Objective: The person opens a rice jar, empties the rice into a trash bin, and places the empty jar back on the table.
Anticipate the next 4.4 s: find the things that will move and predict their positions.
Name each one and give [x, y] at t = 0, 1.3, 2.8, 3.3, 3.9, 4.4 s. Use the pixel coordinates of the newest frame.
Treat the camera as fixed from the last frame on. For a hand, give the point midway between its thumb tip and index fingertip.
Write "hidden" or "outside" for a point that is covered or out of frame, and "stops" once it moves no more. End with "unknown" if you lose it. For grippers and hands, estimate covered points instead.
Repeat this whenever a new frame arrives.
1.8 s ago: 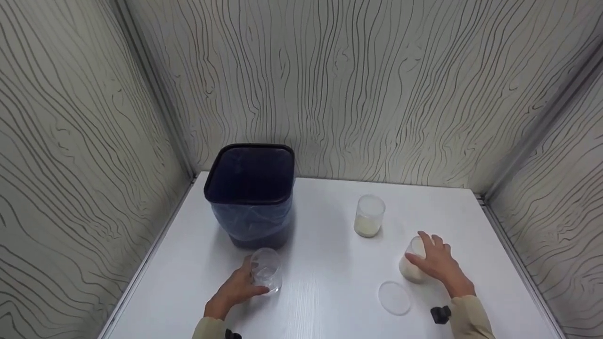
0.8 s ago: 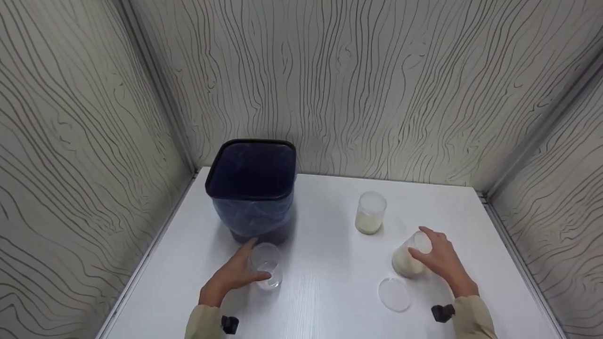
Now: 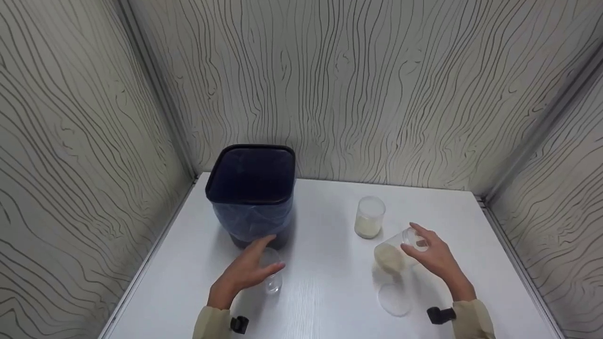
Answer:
clear plastic rice jar: [398, 251] [358, 253] [343, 255] [346, 253] [348, 260] [348, 259]
clear round jar lid: [415, 241] [375, 238] [354, 246] [356, 238] [362, 252] [360, 247]
left hand: [286, 257] [330, 255] [352, 262] [355, 258] [358, 267] [356, 266]
right hand: [413, 241] [370, 242] [351, 255] [355, 238] [356, 258] [357, 246]

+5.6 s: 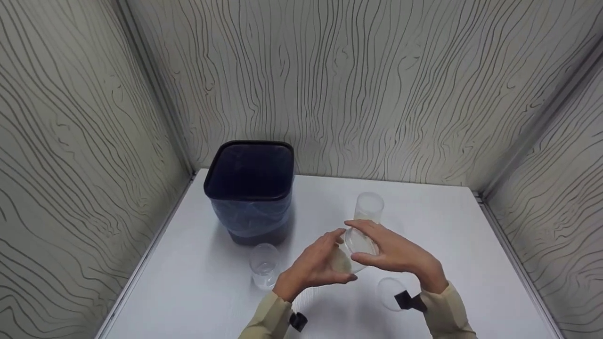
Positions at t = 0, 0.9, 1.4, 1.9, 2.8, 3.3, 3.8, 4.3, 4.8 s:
clear plastic rice jar: [348, 253] [351, 252] [349, 248] [346, 252] [311, 214] [289, 198] [276, 185] [256, 175] [246, 168]
clear round jar lid: [361, 243] [368, 242] [366, 237] [363, 238] [382, 226] [392, 232] [396, 241] [409, 250] [417, 258]
left hand: [358, 261] [362, 259] [357, 254] [358, 259] [321, 224] [299, 205] [283, 194] [264, 182] [254, 176]
right hand: [356, 246] [362, 246] [365, 233] [362, 242] [383, 232] [391, 237] [393, 242] [407, 251] [416, 260]

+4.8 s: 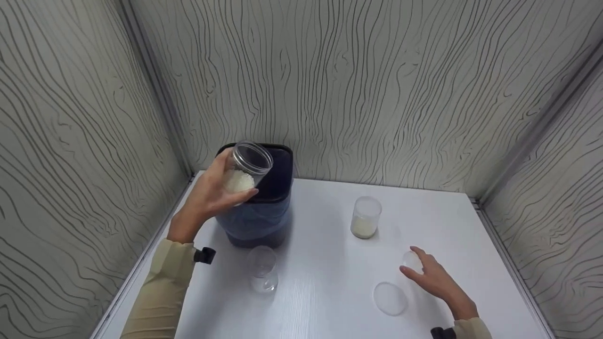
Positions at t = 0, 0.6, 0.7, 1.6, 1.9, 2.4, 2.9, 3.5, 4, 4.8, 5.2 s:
clear plastic rice jar: [245, 170] [236, 164] [235, 163] [230, 167] [229, 167] [224, 167] [226, 167] [225, 167] [223, 169] stops
clear round jar lid: [414, 263] [422, 275] [422, 275] [424, 284] stops
left hand: [254, 178] [244, 173] [242, 172] [238, 175] [237, 176] [234, 177] [235, 177] [235, 177] [234, 178] [234, 182] [233, 184]
right hand: [413, 265] [422, 275] [422, 276] [423, 284] [422, 284] stops

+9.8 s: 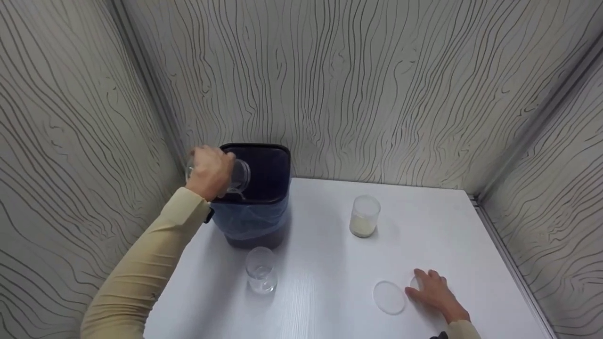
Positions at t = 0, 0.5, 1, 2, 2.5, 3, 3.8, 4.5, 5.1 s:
clear plastic rice jar: [217, 174] [215, 173] [234, 162] [218, 168] [230, 158] [241, 154] [262, 156] [282, 162] [293, 176]
left hand: [231, 183] [237, 172] [248, 163] [238, 168] [244, 165] [251, 160] [268, 161] [287, 170] [299, 185]
right hand: [417, 286] [417, 286] [417, 284] [419, 283] [420, 283] [419, 282] [419, 282] [421, 280] [418, 265]

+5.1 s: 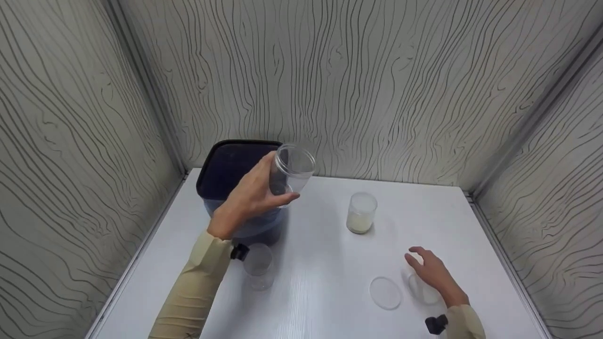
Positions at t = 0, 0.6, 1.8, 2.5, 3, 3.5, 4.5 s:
clear plastic rice jar: [290, 172] [301, 199] [318, 233] [314, 255] [310, 261] [308, 263] [304, 267]
left hand: [297, 182] [306, 207] [324, 244] [321, 264] [316, 270] [312, 272] [307, 276]
right hand: [414, 260] [410, 246] [397, 212] [384, 204] [375, 206] [368, 206] [363, 210]

